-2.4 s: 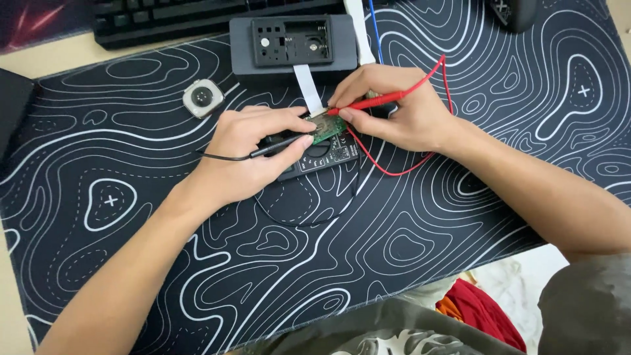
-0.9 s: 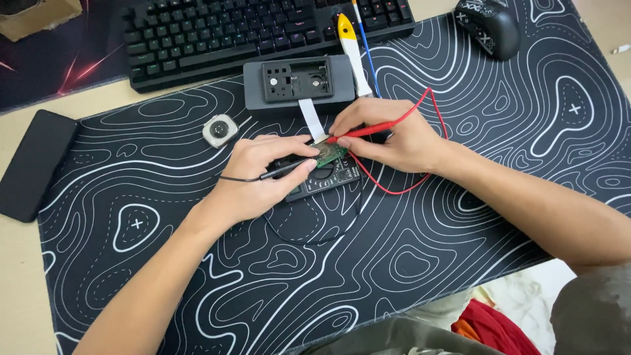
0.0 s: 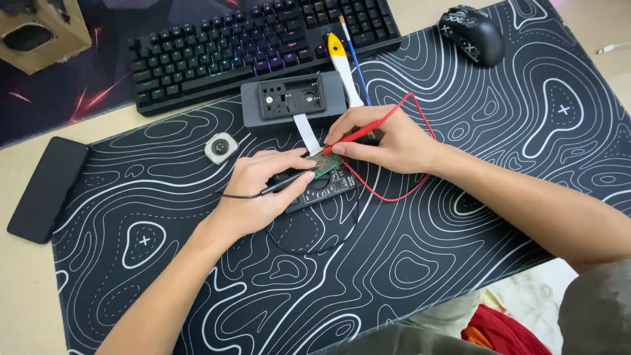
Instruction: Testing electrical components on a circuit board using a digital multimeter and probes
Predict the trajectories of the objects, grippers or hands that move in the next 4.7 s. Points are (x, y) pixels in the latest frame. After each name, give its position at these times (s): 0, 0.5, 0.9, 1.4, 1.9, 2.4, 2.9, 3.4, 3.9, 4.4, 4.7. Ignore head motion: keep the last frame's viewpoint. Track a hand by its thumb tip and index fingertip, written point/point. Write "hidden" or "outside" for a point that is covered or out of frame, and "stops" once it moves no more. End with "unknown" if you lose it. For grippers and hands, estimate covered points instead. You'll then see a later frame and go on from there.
left hand: (306, 177)/(312, 171) (307, 178)/(313, 170) (307, 177)/(313, 169) (307, 175)/(312, 170) (304, 177)/(309, 171) (306, 178)/(309, 169) (305, 178)/(311, 167) (302, 168)/(306, 160) stops

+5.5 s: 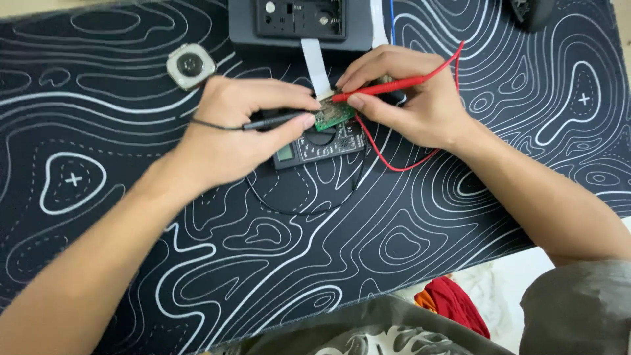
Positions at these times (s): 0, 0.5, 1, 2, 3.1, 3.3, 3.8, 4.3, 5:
red multimeter probe: (379, 89) (381, 87) (384, 87) (380, 87) (381, 86) (383, 86) (384, 86) (392, 80) (392, 80)
black multimeter probe: (273, 121) (280, 123) (280, 122) (293, 128) (288, 129) (281, 127) stops
left hand: (314, 120)/(321, 104) (319, 120)/(327, 102) (319, 121)/(327, 105) (322, 122)/(329, 116) (319, 125)/(323, 120) (313, 125)/(322, 120) (316, 128)/(322, 117) (313, 130)/(328, 117) (322, 128)/(326, 110)
right hand: (348, 97)/(344, 90) (353, 101)/(347, 89) (355, 101)/(348, 91) (350, 98)/(346, 84) (347, 97)/(349, 87) (349, 94)/(351, 89) (350, 93)/(351, 89) (359, 86)/(359, 83) (358, 87)/(360, 84)

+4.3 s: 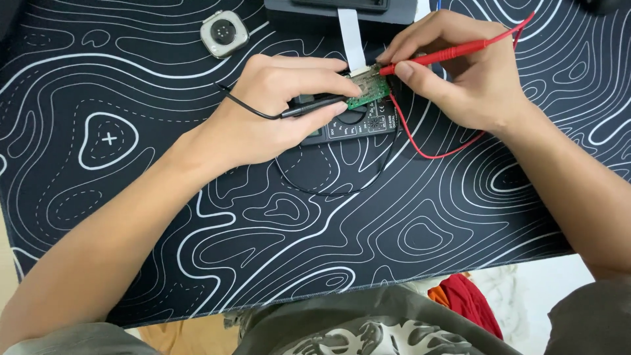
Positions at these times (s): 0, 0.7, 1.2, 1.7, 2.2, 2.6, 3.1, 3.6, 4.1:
red multimeter probe: (434, 57) (434, 58) (437, 56) (438, 60) (430, 58) (431, 52) (439, 45) (431, 49) (432, 48)
right hand: (396, 62)/(396, 59) (395, 64)/(397, 61) (396, 62)/(400, 61) (397, 67)/(400, 64) (390, 70)/(395, 62) (391, 62)/(396, 59) (401, 48)/(400, 55) (391, 56)/(390, 60) (391, 56)/(398, 60)

